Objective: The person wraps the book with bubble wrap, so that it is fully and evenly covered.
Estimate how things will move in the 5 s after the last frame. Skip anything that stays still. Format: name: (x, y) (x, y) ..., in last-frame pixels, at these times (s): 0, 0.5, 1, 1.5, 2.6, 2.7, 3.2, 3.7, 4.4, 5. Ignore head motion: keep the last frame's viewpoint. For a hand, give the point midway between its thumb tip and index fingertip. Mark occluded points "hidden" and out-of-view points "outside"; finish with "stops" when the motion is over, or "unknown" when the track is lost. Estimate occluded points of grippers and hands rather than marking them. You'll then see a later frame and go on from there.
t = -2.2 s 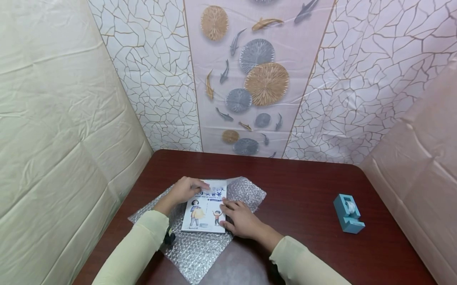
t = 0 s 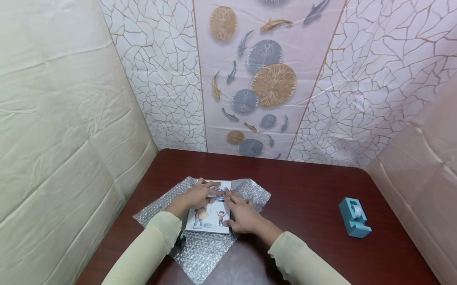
left hand: (224, 195) (224, 195) (226, 195) (224, 195) (217, 202) (217, 204) (210, 217) (199, 248) (191, 262) (190, 257)

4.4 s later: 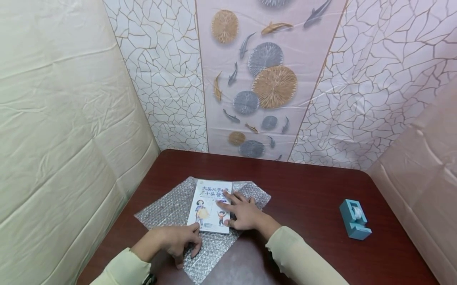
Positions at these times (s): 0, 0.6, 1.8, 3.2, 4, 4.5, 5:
clear bubble wrap sheet: (202, 223) (202, 223) (204, 213) (206, 209) stops
left hand: (191, 261) (190, 256) (196, 217) (205, 204) (210, 200) stops

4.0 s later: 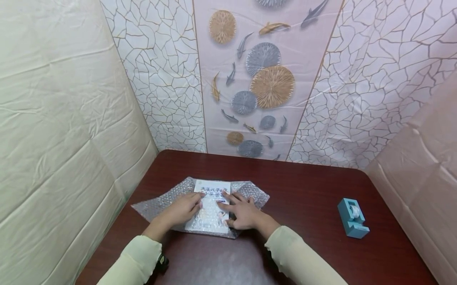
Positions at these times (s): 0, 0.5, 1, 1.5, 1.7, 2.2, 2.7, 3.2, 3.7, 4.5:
left hand: (209, 200) (209, 201) (208, 201) (212, 203) (212, 203) (212, 203) (212, 203) (212, 203) (209, 204) (186, 200)

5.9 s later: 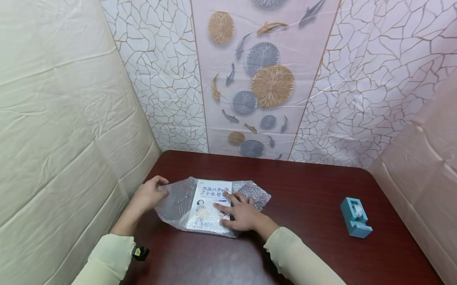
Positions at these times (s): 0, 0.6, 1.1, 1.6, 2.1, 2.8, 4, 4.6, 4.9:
clear bubble wrap sheet: (208, 208) (214, 208) (217, 208) stops
left hand: (172, 187) (195, 185) (212, 191) (225, 198) (227, 204) (229, 207) (215, 203) (224, 203) (227, 204)

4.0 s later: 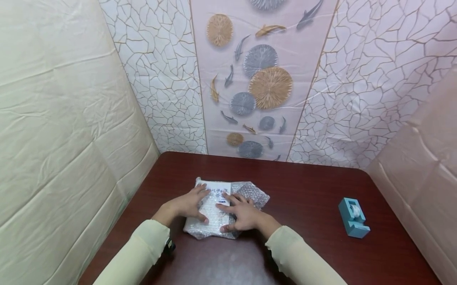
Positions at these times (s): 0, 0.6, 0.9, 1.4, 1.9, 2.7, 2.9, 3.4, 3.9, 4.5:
left hand: (214, 204) (222, 204) (225, 205) (233, 202) (235, 203) unknown

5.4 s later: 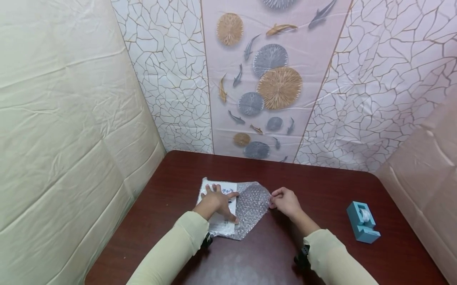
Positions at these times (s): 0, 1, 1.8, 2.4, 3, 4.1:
right hand: (275, 196) (267, 192) (260, 189) (258, 189) (251, 190) (243, 191)

